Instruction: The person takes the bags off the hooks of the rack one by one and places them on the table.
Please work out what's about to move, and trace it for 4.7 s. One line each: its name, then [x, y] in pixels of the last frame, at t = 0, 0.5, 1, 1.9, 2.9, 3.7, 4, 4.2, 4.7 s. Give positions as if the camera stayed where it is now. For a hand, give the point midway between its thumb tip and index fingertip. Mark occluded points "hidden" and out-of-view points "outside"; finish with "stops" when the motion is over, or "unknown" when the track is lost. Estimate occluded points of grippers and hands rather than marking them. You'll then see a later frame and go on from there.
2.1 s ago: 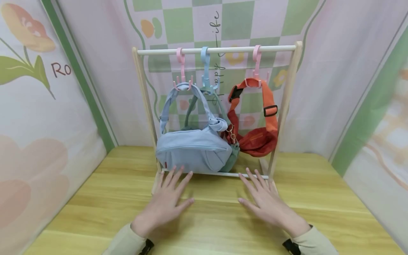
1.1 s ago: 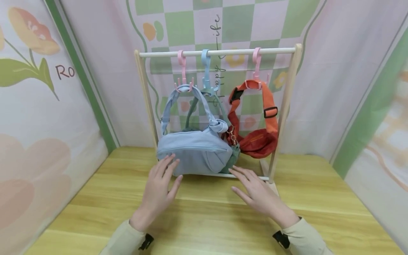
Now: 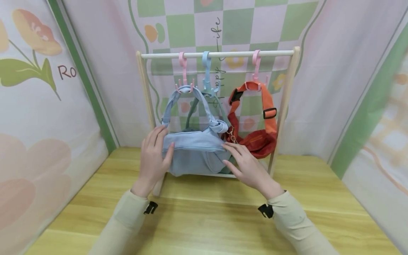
left hand: [179, 136] [181, 119] [181, 105] [185, 96] [183, 76] [185, 65] [186, 61] [186, 61] [188, 59]
right hand: [231, 154] [229, 143] [227, 135] [221, 121] [216, 114] [216, 111] stops

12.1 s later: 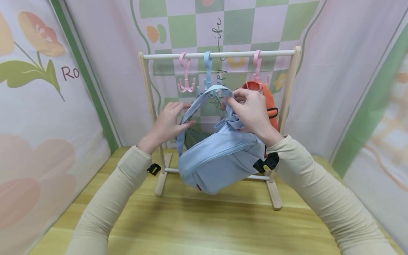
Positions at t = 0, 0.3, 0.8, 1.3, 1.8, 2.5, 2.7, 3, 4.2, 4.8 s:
light blue shoulder bag: [221, 159] [221, 159] [219, 161] [215, 163] [213, 165] [211, 167] [212, 169] [211, 172] [207, 178] [205, 179]
left hand: [202, 114] [197, 123] [192, 122] [192, 121] [192, 123] [188, 124] [187, 125] [186, 126] [176, 129] [175, 130]
right hand: [236, 98] [239, 97] [245, 103] [248, 111] [249, 116] [251, 121] [250, 125] [251, 129] [251, 142] [252, 143]

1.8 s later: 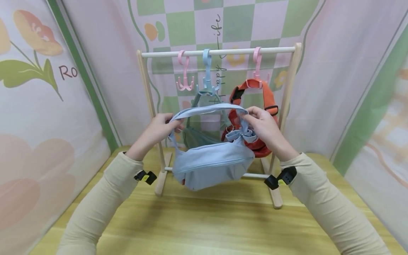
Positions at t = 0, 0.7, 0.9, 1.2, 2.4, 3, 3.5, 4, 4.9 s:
light blue shoulder bag: [213, 164] [211, 167] [211, 168] [211, 171] [206, 178] [204, 179] [201, 181] [198, 182] [193, 188]
left hand: [192, 122] [187, 123] [187, 124] [185, 125] [175, 128] [174, 129] [173, 133] [171, 135] [166, 139]
right hand: [249, 115] [251, 120] [250, 123] [251, 127] [251, 141] [252, 142] [251, 142] [245, 144] [237, 147]

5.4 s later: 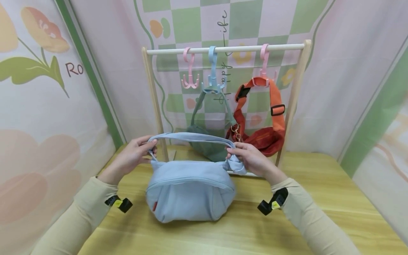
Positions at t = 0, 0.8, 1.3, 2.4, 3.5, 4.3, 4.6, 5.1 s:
light blue shoulder bag: [191, 190] [182, 196] [177, 201] [174, 206] [166, 209] [161, 211] stops
left hand: [167, 142] [159, 146] [157, 150] [159, 157] [156, 161] [155, 162] stops
right hand: [235, 150] [226, 156] [220, 161] [216, 168] [213, 173] [208, 179] stops

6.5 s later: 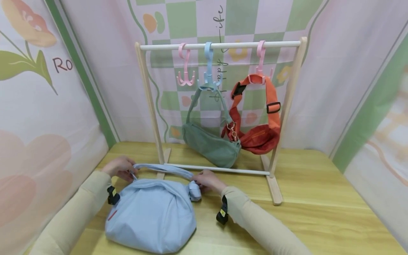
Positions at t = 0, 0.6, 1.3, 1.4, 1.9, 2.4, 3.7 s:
left hand: [146, 172] [146, 174] [146, 174] [146, 174] [146, 174] [145, 175] [140, 145]
right hand: [201, 181] [201, 181] [201, 181] [201, 181] [200, 180] [201, 180] [208, 167]

